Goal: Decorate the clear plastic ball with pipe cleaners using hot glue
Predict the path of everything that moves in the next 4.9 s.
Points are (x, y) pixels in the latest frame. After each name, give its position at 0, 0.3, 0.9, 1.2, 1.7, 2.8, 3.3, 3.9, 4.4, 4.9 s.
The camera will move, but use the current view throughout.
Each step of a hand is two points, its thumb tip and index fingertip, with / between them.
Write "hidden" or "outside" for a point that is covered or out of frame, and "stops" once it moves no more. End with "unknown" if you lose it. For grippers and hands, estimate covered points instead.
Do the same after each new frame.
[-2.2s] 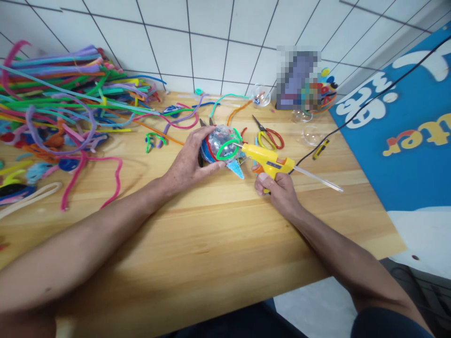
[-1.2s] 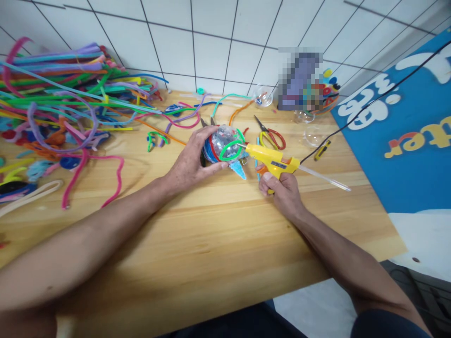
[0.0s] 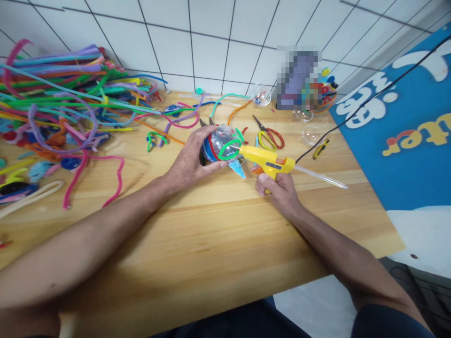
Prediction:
right hand: (258, 173)/(251, 178) (264, 171)/(257, 173) (262, 172)/(256, 178) (260, 172)/(254, 177) (258, 173)/(251, 180) (264, 170)/(264, 179) (261, 172)/(262, 182) (266, 167)/(259, 173) stops

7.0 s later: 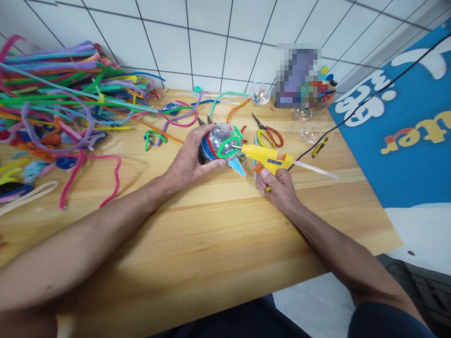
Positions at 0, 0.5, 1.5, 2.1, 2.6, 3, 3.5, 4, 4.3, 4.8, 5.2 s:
right hand: (261, 169)/(256, 175) (262, 168)/(261, 179) (262, 168)/(262, 181) (262, 166)/(261, 180) (261, 168)/(254, 177) (261, 168)/(258, 182) (259, 169)/(254, 181) (260, 169)/(261, 185) stops

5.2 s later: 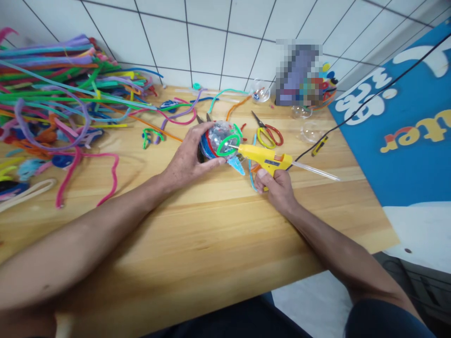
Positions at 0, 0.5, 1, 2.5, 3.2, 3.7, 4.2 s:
right hand: (259, 168)/(261, 184) (261, 167)/(258, 180) (259, 166)/(259, 181) (256, 167)/(250, 178) (255, 169)/(251, 181) (260, 168)/(252, 173) (261, 166)/(252, 172)

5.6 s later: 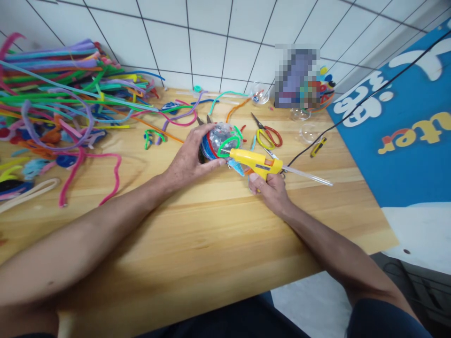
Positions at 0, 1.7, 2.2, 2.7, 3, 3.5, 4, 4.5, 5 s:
yellow hot glue gun: (257, 162) (326, 167) (279, 159) (270, 171) (265, 175) (263, 170) stops
clear plastic ball decorated with pipe cleaners: (221, 143) (221, 153) (221, 148) (222, 144) stops
right hand: (251, 172)/(252, 187) (312, 173)/(305, 178) (265, 172)/(261, 173) (257, 182)/(256, 179) (254, 184)/(250, 179) (251, 180)/(253, 183) (252, 180)/(252, 182) stops

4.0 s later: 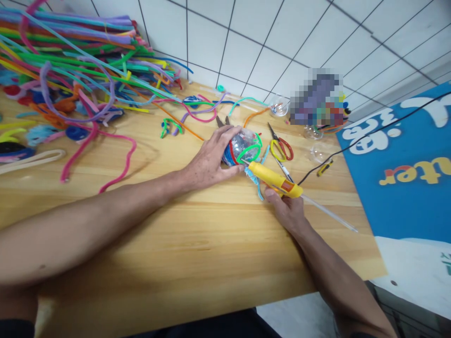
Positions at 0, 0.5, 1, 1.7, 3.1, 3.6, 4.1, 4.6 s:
yellow hot glue gun: (276, 180) (275, 180) (275, 181) (277, 181) (276, 178) (290, 174) (323, 163) (315, 175)
right hand: (263, 188)/(262, 190) (263, 189)/(261, 190) (263, 189)/(260, 188) (265, 189)/(262, 188) (267, 187)/(261, 185) (278, 183)/(270, 183) (311, 166)/(306, 171) (305, 188)/(312, 186)

